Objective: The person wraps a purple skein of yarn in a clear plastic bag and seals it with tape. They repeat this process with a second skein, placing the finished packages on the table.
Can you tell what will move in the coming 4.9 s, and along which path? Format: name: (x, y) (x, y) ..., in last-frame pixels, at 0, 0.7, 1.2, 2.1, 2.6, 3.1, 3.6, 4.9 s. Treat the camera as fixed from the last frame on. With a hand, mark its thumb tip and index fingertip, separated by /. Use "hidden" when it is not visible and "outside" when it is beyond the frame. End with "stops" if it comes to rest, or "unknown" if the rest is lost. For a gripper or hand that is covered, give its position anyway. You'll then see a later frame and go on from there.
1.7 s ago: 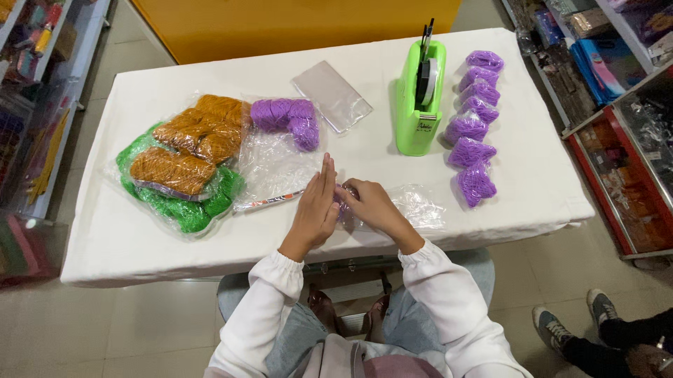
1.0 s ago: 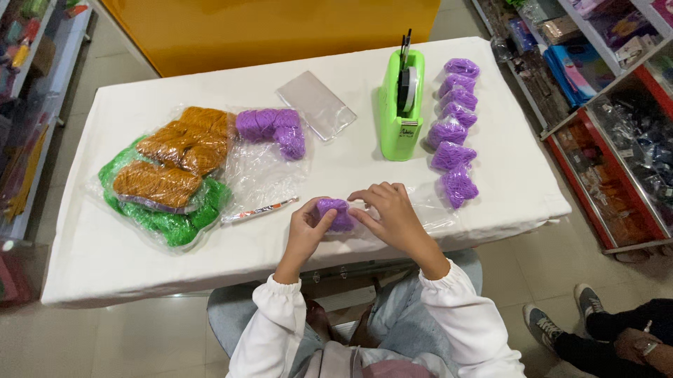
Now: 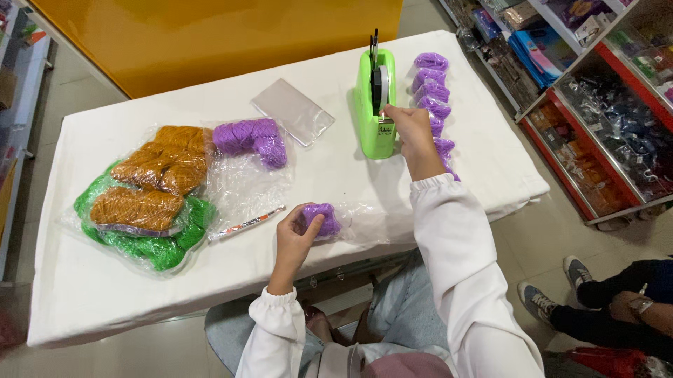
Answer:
purple yarn skein in clear plastic bag: (321, 219) (319, 220) (320, 220) (319, 233) (319, 235) (323, 236) (324, 240) (329, 236)
left hand: (321, 218)/(317, 206) (322, 217)/(318, 206) (322, 217)/(318, 208) (327, 224)/(326, 211) (327, 225)/(325, 214) (323, 228)/(325, 217) (327, 231)/(329, 216) (335, 241)/(332, 224)
right hand: (381, 105)/(379, 112) (385, 143)/(384, 146) (384, 138)/(384, 147) (322, 235)/(343, 237) (322, 231)/(335, 225) (321, 232)/(334, 222) (324, 235)/(336, 225) (334, 230)/(349, 215)

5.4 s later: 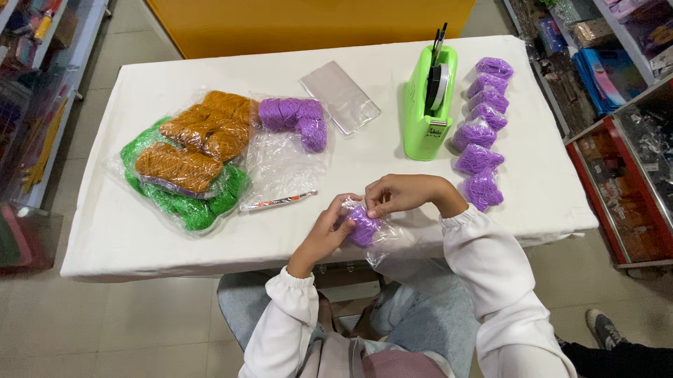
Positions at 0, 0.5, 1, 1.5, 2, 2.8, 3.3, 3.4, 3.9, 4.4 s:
purple yarn skein in clear plastic bag: (362, 226) (360, 230) (359, 233) (362, 195) (376, 178) (371, 163) (363, 157) (361, 153) (361, 153) (361, 143)
left hand: (354, 223)/(359, 202) (359, 225)/(365, 219) (351, 227)/(359, 222) (361, 173)/(363, 174) (408, 200)/(419, 180) (397, 174)/(413, 162) (391, 156)/(406, 139) (387, 159)/(403, 144) (386, 163)/(400, 143) (382, 149)/(397, 135)
right hand: (368, 218)/(376, 220) (368, 225)/(377, 220) (359, 224)/(367, 223) (391, 182)/(368, 189) (394, 203)/(393, 208) (394, 222)/(390, 227) (397, 219)/(394, 232) (398, 222)/(396, 234) (391, 194)/(392, 180) (371, 254)/(350, 202)

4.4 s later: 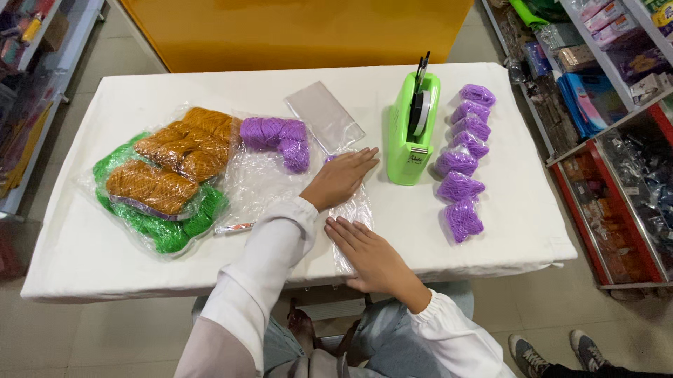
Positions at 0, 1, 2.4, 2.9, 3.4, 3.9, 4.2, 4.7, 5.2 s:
purple yarn skein in clear plastic bag: (341, 168) (341, 169) (342, 186) (336, 189) (335, 198) stops
left hand: (363, 174)/(378, 160) (365, 177)/(380, 158) (347, 182)/(368, 162) (324, 262)/(335, 249) (328, 251)/(328, 253) (331, 250)/(328, 246) (324, 239)/(321, 243) (324, 238)/(319, 243) (326, 264)/(325, 245)
right hand: (348, 284)/(327, 229) (334, 239)/(326, 223) (346, 284)/(328, 265) (335, 287)/(319, 272) (352, 271)/(351, 239) (353, 239)/(353, 242) (351, 238)/(354, 241) (332, 255)/(337, 231) (332, 265)/(339, 235)

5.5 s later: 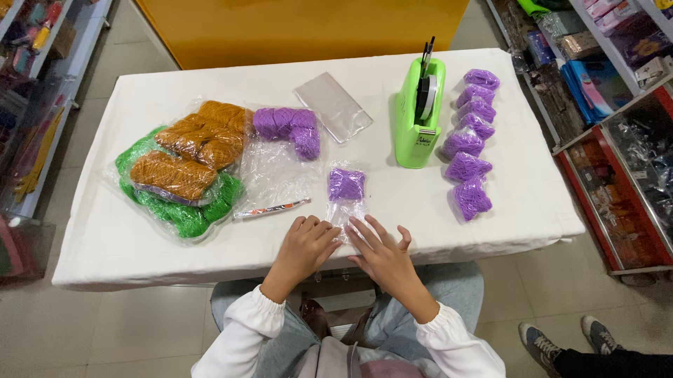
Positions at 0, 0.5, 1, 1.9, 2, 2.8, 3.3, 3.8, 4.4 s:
purple yarn skein in clear plastic bag: (346, 185) (341, 201) (344, 206) (343, 206) (345, 206) (344, 214) (346, 216) (348, 223) (359, 218)
left hand: (341, 242)/(338, 233) (344, 251)/(341, 251) (345, 240)/(338, 235) (325, 240)/(326, 237) (327, 238)/(330, 238) (337, 241)/(333, 244) (336, 247)/(337, 247) (338, 245)/(336, 242) (354, 259)/(365, 244)
right hand: (349, 255)/(347, 231) (369, 250)/(359, 249) (366, 231)/(368, 234) (357, 235)/(358, 224) (355, 245)/(349, 244) (365, 239)/(365, 239) (358, 256)/(356, 245) (371, 241)/(371, 242) (372, 242)/(366, 239)

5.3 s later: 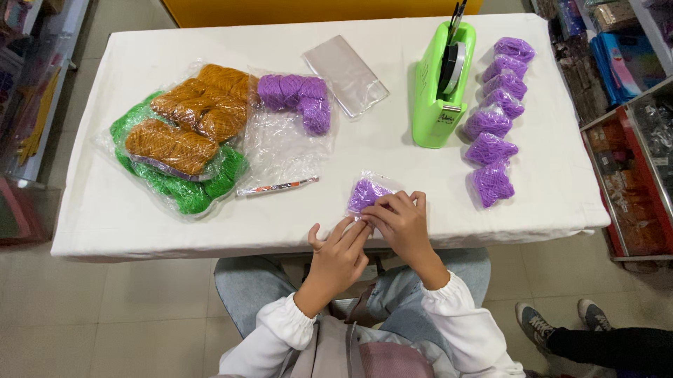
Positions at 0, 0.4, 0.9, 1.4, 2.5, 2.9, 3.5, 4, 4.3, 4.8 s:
purple yarn skein in clear plastic bag: (369, 198) (371, 199) (372, 197) (375, 197) (373, 199) (375, 207) (373, 211) stops
left hand: (359, 248)/(370, 228) (351, 227)/(341, 213) (356, 213)/(341, 205) (358, 211)/(355, 209) (366, 232)/(375, 218) (364, 244)/(374, 229) (365, 238)/(366, 231) (370, 228)/(367, 230) (368, 220)/(363, 223) (362, 213)/(358, 218)
right hand: (362, 212)/(366, 212) (366, 210)/(377, 211) (368, 211)/(380, 212) (368, 210)/(380, 212) (373, 237)/(373, 217) (379, 231)/(371, 224) (375, 233)/(373, 232) (378, 226)/(374, 225) (377, 215)/(374, 214) (371, 209)/(383, 208)

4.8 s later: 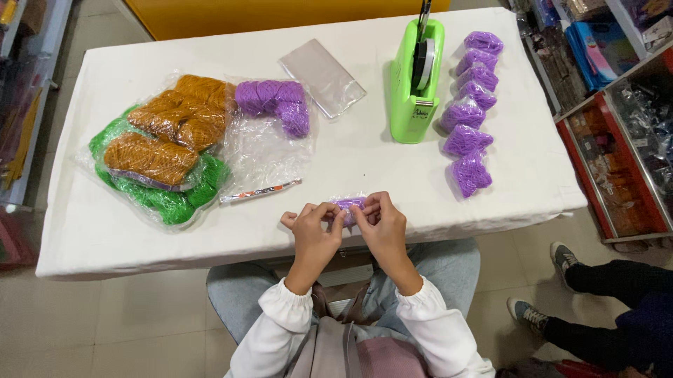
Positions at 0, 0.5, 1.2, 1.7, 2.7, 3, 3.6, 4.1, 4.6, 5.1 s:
purple yarn skein in clear plastic bag: (350, 209) (344, 200) (336, 183) (333, 182) (335, 186) (335, 186) (336, 193) (333, 197) (335, 197) (343, 205)
left hand: (344, 212)/(341, 217) (345, 204)/(329, 192) (336, 191)/(322, 171) (331, 192)/(314, 168) (334, 193)/(316, 166) (334, 192)/(317, 166) (339, 200)/(334, 181) (339, 204)/(337, 188) (338, 202)/(339, 188) (347, 217)/(343, 193)
right hand: (353, 207)/(365, 205) (351, 203)/(360, 202) (441, 90)/(438, 102) (430, 85)/(424, 98) (421, 119)/(420, 127) (410, 133)/(410, 136) (337, 203)/(349, 219) (342, 209)/(349, 211) (346, 206)/(353, 200) (351, 212)/(364, 193)

